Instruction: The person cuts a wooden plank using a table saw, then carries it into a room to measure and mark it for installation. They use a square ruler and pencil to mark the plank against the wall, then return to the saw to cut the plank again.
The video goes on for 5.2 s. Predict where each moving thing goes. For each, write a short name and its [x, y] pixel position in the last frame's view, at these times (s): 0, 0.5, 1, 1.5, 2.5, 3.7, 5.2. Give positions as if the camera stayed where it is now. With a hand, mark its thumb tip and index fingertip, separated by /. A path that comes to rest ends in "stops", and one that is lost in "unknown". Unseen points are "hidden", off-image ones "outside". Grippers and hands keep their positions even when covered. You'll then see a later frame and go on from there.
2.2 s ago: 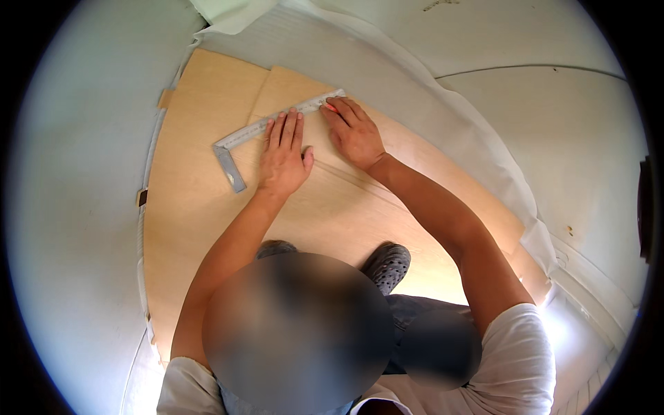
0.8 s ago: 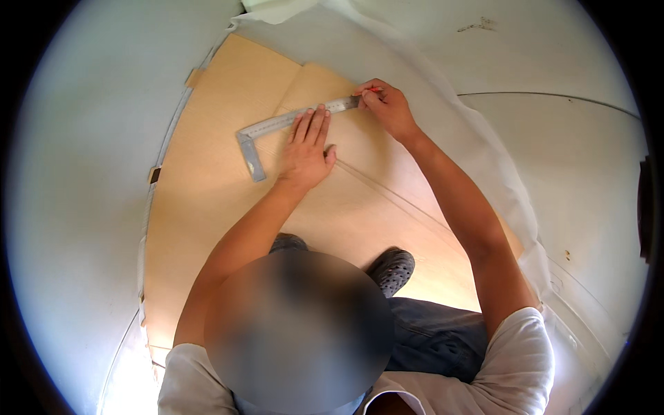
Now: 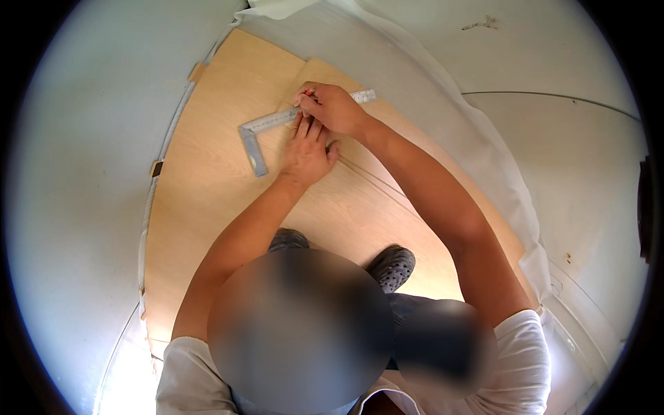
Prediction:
metal L-shaped square ruler: [282, 117] [285, 116] [287, 136] [298, 157] [356, 388] hidden hidden
red pencil: [307, 93] [343, 76] [408, 90] [437, 119] hidden hidden hidden
long light wooden plank: [423, 156] [423, 156] [423, 156] [428, 179] [558, 331] hidden outside
left hand: [335, 143]/[329, 118] [338, 143]/[332, 109] [329, 147]/[332, 123] [294, 164]/[299, 147] [53, 249]/[65, 214] unknown
right hand: [308, 97]/[307, 103] [337, 80]/[337, 81] [408, 102]/[408, 90] [419, 153]/[433, 128] [505, 268]/[501, 260] unknown

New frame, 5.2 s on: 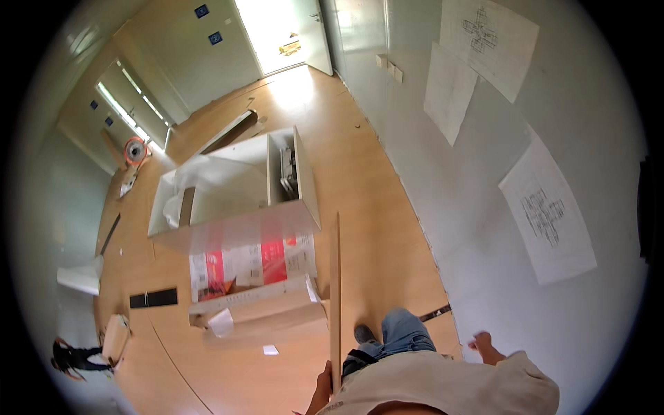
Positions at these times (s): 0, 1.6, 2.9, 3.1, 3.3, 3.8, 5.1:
long light wooden plank: [336, 332] [279, 102] [261, 56] [261, 52] [261, 49] [265, 36] [272, 20]
left hand: [324, 368]/[335, 373] [279, 106]/[280, 108] [261, 57]/[262, 56] [261, 53]/[263, 51] [262, 49]/[263, 49] [263, 37]/[265, 37] [260, 21]/[257, 23]
right hand: [473, 334]/[473, 334] [360, 104]/[360, 106] [311, 49]/[312, 50] [303, 34]/[304, 35] [301, 32]/[302, 34] [298, 41]/[298, 43] [279, 27]/[280, 29]

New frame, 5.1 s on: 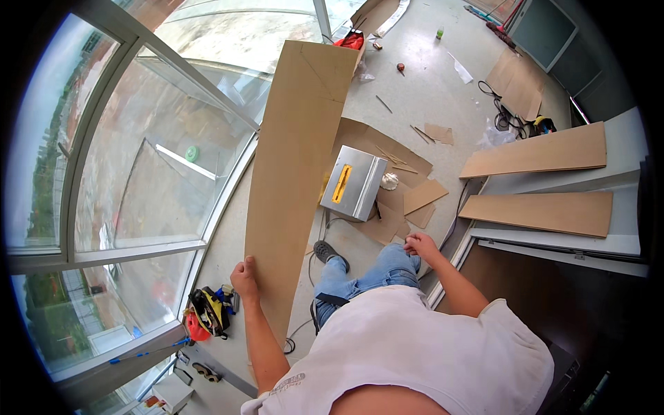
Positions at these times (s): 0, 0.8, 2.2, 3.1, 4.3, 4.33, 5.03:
red pencil: [409, 245] hidden [375, 138] [368, 139] [368, 151] stops
long light wooden plank: [285, 197] [286, 184] [298, 185] [311, 177] [316, 179] stops
left hand: [249, 258]/[249, 277] [253, 211]/[255, 223] [272, 197]/[265, 207] [272, 178]/[266, 185] [273, 175]/[264, 184] stops
right hand: [407, 239]/[405, 239] [363, 222]/[355, 225] [369, 145]/[372, 145] [365, 147]/[363, 142] [369, 159]/[364, 152] stops

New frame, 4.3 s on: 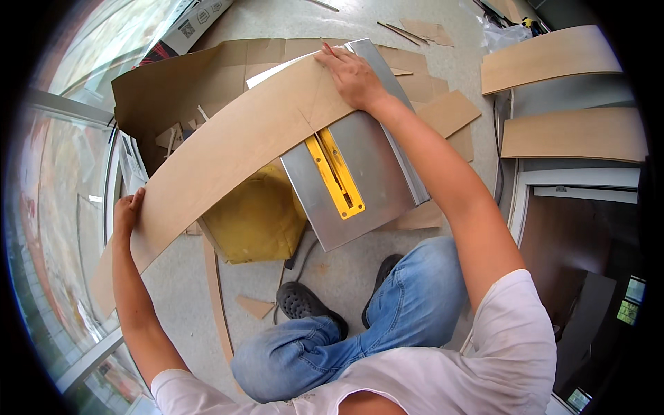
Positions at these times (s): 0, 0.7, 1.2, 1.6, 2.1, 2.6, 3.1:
red pencil: [328, 49] [334, 51] [335, 51] [308, 34] [373, 119] hidden hidden
long light wooden plank: [220, 158] [221, 156] [219, 158] [203, 158] [216, 214] [245, 250] [253, 245]
left hand: [140, 187]/[135, 210] [141, 182]/[134, 205] [141, 184]/[134, 207] [138, 193]/[133, 220] [161, 278]/[164, 308] [199, 330]/[213, 355] [207, 335]/[215, 358]
right hand: [335, 67]/[320, 55] [342, 71]/[326, 59] [343, 74]/[326, 61] [317, 52]/[304, 47] [367, 147]/[361, 143] [296, 245]/[302, 236] [294, 219]/[295, 231]

